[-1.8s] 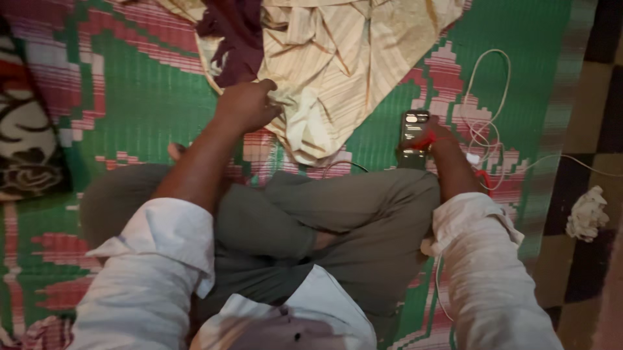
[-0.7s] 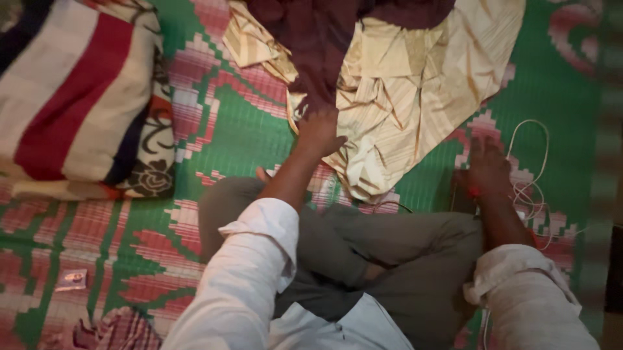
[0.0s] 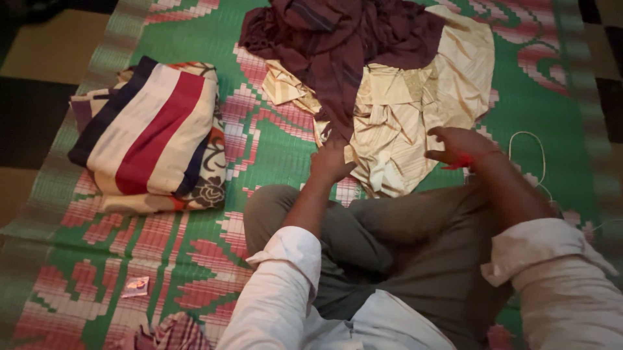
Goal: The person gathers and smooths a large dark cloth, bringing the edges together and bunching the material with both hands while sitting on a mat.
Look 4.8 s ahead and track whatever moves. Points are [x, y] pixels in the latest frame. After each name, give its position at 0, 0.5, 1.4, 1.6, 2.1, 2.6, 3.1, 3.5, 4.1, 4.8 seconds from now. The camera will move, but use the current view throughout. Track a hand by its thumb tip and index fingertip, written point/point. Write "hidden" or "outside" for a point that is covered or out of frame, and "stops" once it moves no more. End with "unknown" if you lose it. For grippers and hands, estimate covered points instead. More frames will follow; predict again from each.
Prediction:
dark maroon shawl: [336, 44] [336, 44] [342, 40] [345, 35] [342, 26] [351, 29] [349, 30] [343, 40] [346, 42] [346, 49]
left hand: [355, 166]/[343, 139] [347, 153]/[329, 124] [323, 148]/[324, 142] [334, 154]/[332, 145] [352, 139]/[350, 135] [388, 149]/[399, 146] [355, 120]/[357, 114] [326, 125]/[320, 116] [353, 110]/[365, 108] [354, 145]/[357, 125]
right hand: [428, 156]/[431, 133] [397, 177]/[398, 151] [386, 176]/[388, 153] [384, 177]/[386, 155] [368, 170]/[370, 139] [363, 171]/[360, 164] [364, 167]/[358, 166] [353, 198]/[354, 194] [396, 143]/[398, 129] [396, 143]/[394, 132]

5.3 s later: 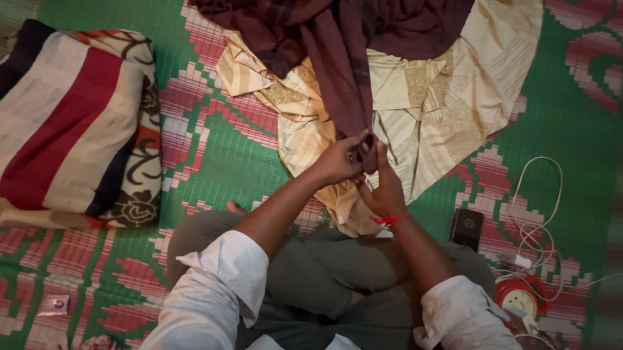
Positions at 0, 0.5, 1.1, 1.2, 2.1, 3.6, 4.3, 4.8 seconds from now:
dark maroon shawl: [334, 41] [335, 42] [335, 55] [335, 54] [342, 51] [349, 78] [351, 65] [350, 61]
left hand: [365, 164]/[369, 127] [368, 153]/[365, 130] [330, 130]/[327, 110] [329, 134]/[329, 113] [361, 175]/[374, 169] [333, 119]/[338, 95] [357, 161]/[386, 149] [366, 208]/[390, 213]
right hand: [356, 181]/[384, 141] [375, 170]/[374, 155] [360, 207]/[354, 210] [360, 206]/[355, 210] [383, 167]/[390, 148] [362, 192]/[360, 185] [362, 178]/[362, 172] [362, 182]/[362, 172]

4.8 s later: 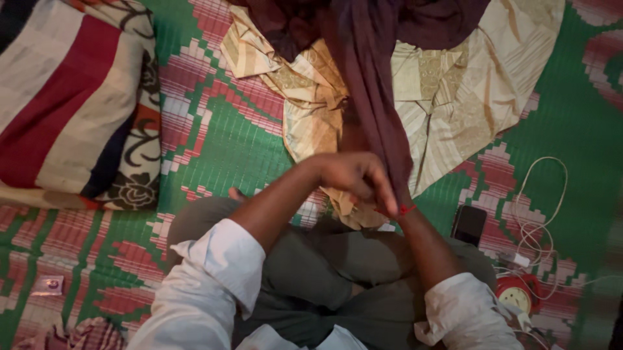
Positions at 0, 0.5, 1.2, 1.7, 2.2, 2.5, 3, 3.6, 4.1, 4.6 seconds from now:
dark maroon shawl: [360, 49] [359, 31] outside outside outside outside outside outside outside outside
left hand: [367, 203]/[391, 209] [365, 149]/[356, 110] [318, 151]/[319, 133] [321, 143]/[318, 126] [321, 143]/[319, 125] [324, 140]/[321, 122] [325, 138]/[323, 120] [315, 86]/[321, 80] [364, 158]/[374, 110] [335, 98]/[336, 93]
right hand: [363, 176]/[363, 166] [362, 167]/[367, 163] [362, 172]/[366, 153] [369, 161]/[368, 147] [367, 154]/[368, 144] [368, 152]/[367, 142] [369, 144]/[368, 135] [403, 134]/[398, 130] [393, 139]/[390, 145] [370, 151]/[366, 137]

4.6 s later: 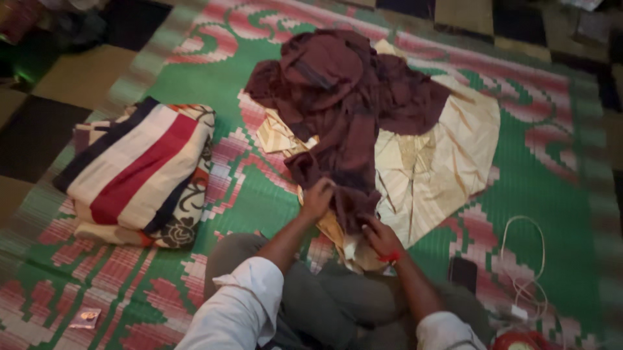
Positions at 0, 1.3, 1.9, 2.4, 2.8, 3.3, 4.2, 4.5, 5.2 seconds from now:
dark maroon shawl: [343, 112] [334, 123] [332, 132] [335, 131] [337, 137] stops
left hand: [332, 188]/[333, 186] [345, 225]/[339, 204] [338, 245]/[333, 224] [351, 230]/[349, 223] [356, 229]/[354, 235] [361, 239]/[358, 235] [350, 214]/[351, 210] [323, 184]/[323, 183] [358, 243]/[356, 228]
right hand: [366, 229]/[362, 219] [384, 217]/[382, 215] [381, 212]/[374, 211] [369, 228]/[366, 213] [367, 228]/[371, 208] [378, 222]/[387, 200] [389, 219]/[384, 214] [377, 220]/[373, 223] [368, 226]/[366, 230]

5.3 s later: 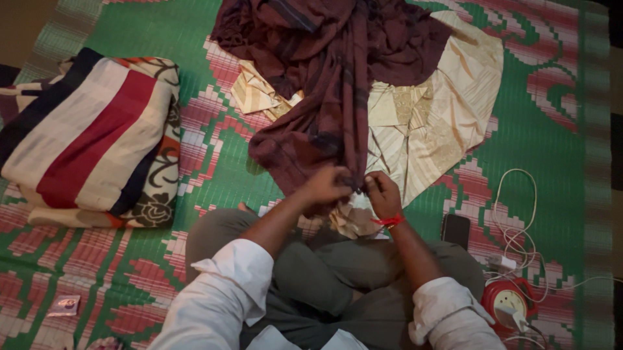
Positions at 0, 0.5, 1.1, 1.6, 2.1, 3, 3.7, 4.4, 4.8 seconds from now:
left hand: [350, 191]/[349, 181] [353, 192]/[356, 176] [347, 195]/[350, 150] [329, 173]/[339, 163] [345, 196]/[345, 182] [326, 156]/[319, 151] [331, 160]/[330, 153] [324, 146]/[320, 140] [352, 185]/[340, 161]
right hand: [367, 178]/[364, 179] [365, 186]/[372, 157] [375, 188]/[366, 174] [366, 178]/[363, 172] [361, 187]/[361, 178] [347, 194]/[344, 189] [347, 195]/[345, 186] [349, 194]/[346, 185] [366, 180]/[362, 176]

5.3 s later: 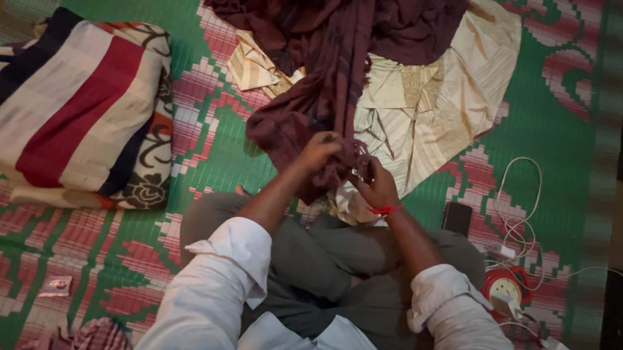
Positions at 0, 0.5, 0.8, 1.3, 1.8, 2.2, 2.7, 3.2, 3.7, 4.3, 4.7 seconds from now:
dark maroon shawl: [331, 66] [333, 69] [336, 68] [334, 62] [338, 76] [342, 64] [339, 56] [345, 47] [342, 56] [349, 51] [348, 52]
left hand: [341, 147]/[344, 142] [350, 198]/[359, 188] [339, 139]/[338, 129] [345, 172]/[334, 166] [357, 232]/[346, 229] [356, 155]/[345, 162] [239, 81]/[246, 87] [322, 111]/[314, 114] [336, 148]/[326, 142] [324, 148]/[315, 143] [320, 147]/[311, 143]
right hand: [352, 178]/[362, 158] [372, 167]/[366, 148] [391, 155]/[392, 145] [348, 188]/[345, 191] [365, 161]/[361, 150] [410, 148]/[412, 143] [428, 144]/[426, 139] [424, 148]/[426, 139] [390, 149]/[399, 134] [374, 154]/[377, 130] [375, 156]/[376, 131]

